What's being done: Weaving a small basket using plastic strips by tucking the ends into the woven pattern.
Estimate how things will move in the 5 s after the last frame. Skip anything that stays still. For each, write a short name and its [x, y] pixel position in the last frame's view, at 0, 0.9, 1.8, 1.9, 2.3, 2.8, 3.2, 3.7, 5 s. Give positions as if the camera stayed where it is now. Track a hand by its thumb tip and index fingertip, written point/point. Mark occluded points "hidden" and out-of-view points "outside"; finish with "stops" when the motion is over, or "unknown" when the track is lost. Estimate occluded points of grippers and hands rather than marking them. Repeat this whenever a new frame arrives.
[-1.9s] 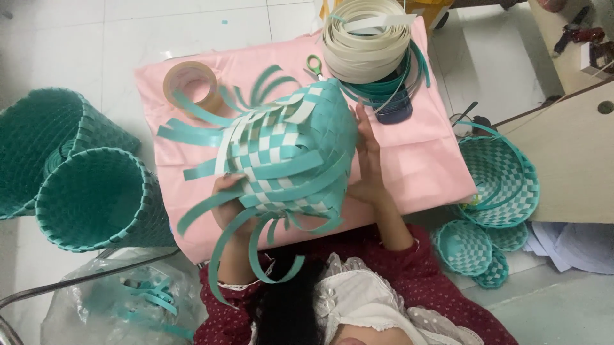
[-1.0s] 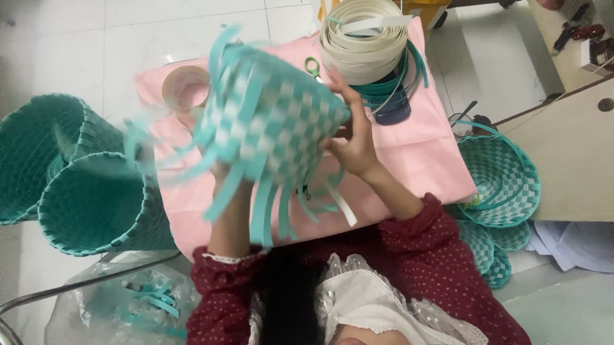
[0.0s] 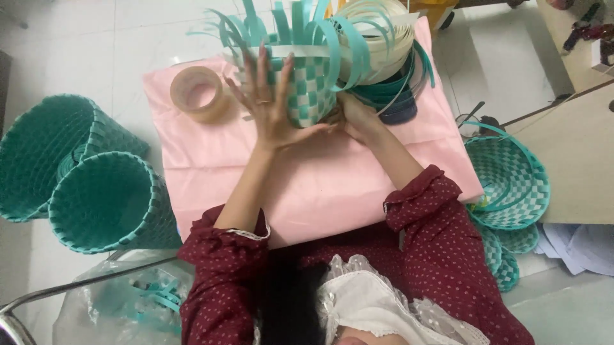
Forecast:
unfinished teal and white woven basket: [299, 79] [293, 66] [267, 59] [271, 75] [287, 91] stops
left hand: [334, 117]/[290, 62] [311, 103]/[271, 60] [283, 88]/[251, 54] [282, 98]/[250, 62] [308, 127]/[291, 96] [308, 126]/[289, 98] [310, 126]/[299, 103] [309, 125]/[300, 102] [295, 117]/[288, 97]
right hand: [335, 87]/[321, 103] [338, 86]/[334, 74] [312, 91]/[314, 65] [306, 69]/[312, 33] [322, 58]/[330, 51] [316, 72]/[320, 54] [316, 79]/[333, 71] [323, 67]/[340, 66] [334, 70]/[334, 65]

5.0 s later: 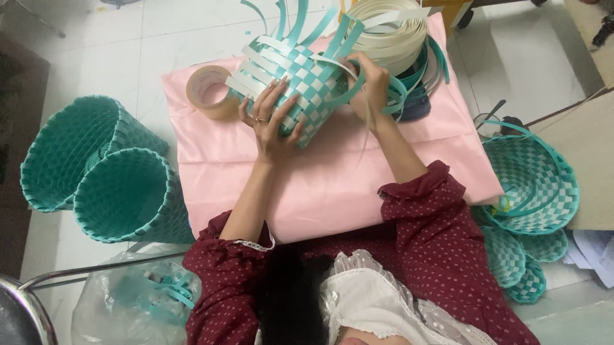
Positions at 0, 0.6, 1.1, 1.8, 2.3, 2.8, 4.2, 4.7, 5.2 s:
unfinished teal and white woven basket: [297, 88] [293, 91] [293, 89] [297, 82] [291, 86] [282, 78] [286, 73] [297, 84] [305, 91]
left hand: [307, 116]/[299, 96] [302, 113]/[298, 97] [298, 114]/[298, 100] [319, 120]/[302, 95] [300, 109]/[290, 93] [280, 97]/[267, 81] [298, 119]/[274, 90] [299, 109]/[301, 109] [314, 109]/[316, 114]
right hand: [346, 69]/[346, 63] [333, 75]/[337, 73] [336, 75]/[337, 68] [342, 61]/[343, 81] [340, 82]/[339, 71] [345, 87]/[350, 89] [330, 76]/[344, 58] [343, 73]/[349, 70] [356, 63]/[364, 69]

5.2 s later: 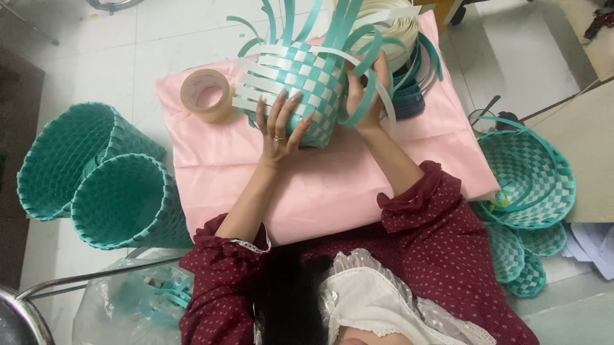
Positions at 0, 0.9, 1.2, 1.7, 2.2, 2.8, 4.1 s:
right hand: [346, 62]/[354, 68] [342, 60]/[351, 64] [334, 63]/[342, 62] [339, 69]/[344, 48] [342, 60]/[349, 58] [353, 63]/[358, 62] [335, 58]/[348, 45]

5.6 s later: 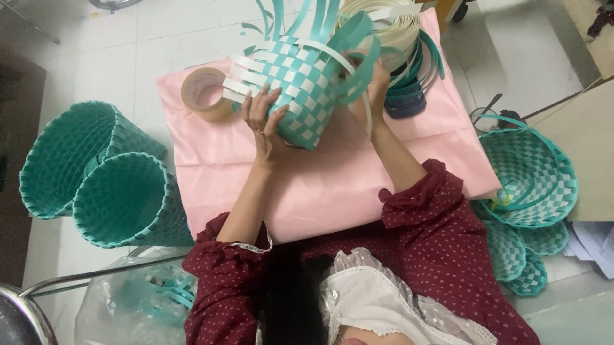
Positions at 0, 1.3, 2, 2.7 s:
unfinished teal and white woven basket: [293, 88] [272, 80] [270, 79] [287, 88]
left hand: [287, 109]/[284, 110] [304, 116]/[256, 96] [302, 117]/[251, 93] [312, 132]/[261, 98]
right hand: [340, 68]/[344, 54] [342, 65]/[346, 61] [299, 129]/[296, 108] [335, 69]/[337, 58]

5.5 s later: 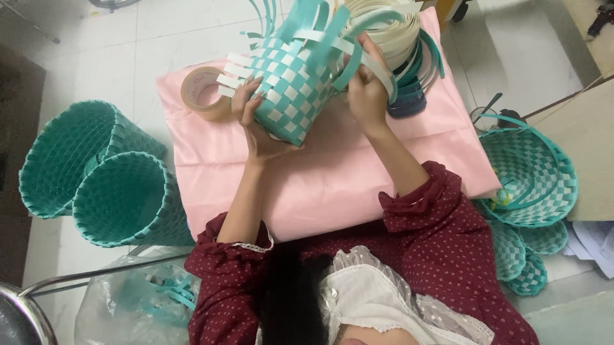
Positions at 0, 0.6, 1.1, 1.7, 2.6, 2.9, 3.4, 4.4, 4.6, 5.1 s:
left hand: [314, 130]/[262, 97] [315, 130]/[267, 96] [316, 131]/[269, 96] [314, 129]/[262, 94] [307, 127]/[253, 92] [307, 127]/[255, 90] [304, 128]/[251, 89] stops
right hand: [347, 62]/[359, 39] [347, 56]/[348, 65] [345, 61]/[348, 69] [341, 60]/[344, 57] [335, 70]/[342, 57] [332, 73]/[339, 57] [330, 85]/[327, 57] [316, 105]/[323, 100] [326, 90]/[319, 83] [342, 66]/[342, 67]

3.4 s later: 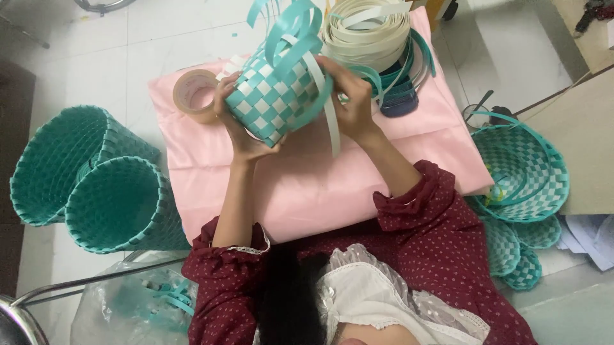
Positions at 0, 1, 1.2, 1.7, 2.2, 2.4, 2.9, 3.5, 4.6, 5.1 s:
unfinished teal and white woven basket: [275, 93] [271, 93] [273, 93] [275, 92] [278, 94] [281, 94] [283, 95] [278, 91] [286, 81] [275, 78]
left hand: [297, 129]/[242, 91] [297, 127]/[244, 88] [297, 128]/[244, 87] [295, 129]/[243, 87] [294, 129]/[241, 86] [293, 129]/[240, 87] [292, 130]/[240, 86] [297, 133]/[238, 85] [297, 114]/[284, 85] [280, 120]/[284, 95]
right hand: [321, 86]/[317, 58] [308, 106]/[315, 101] [318, 91]/[310, 84] [332, 67]/[333, 69] [328, 67]/[335, 75] [330, 75]/[329, 72] [332, 68]/[338, 58] [315, 82]/[324, 74] [266, 147]/[274, 142] [284, 138]/[284, 123]

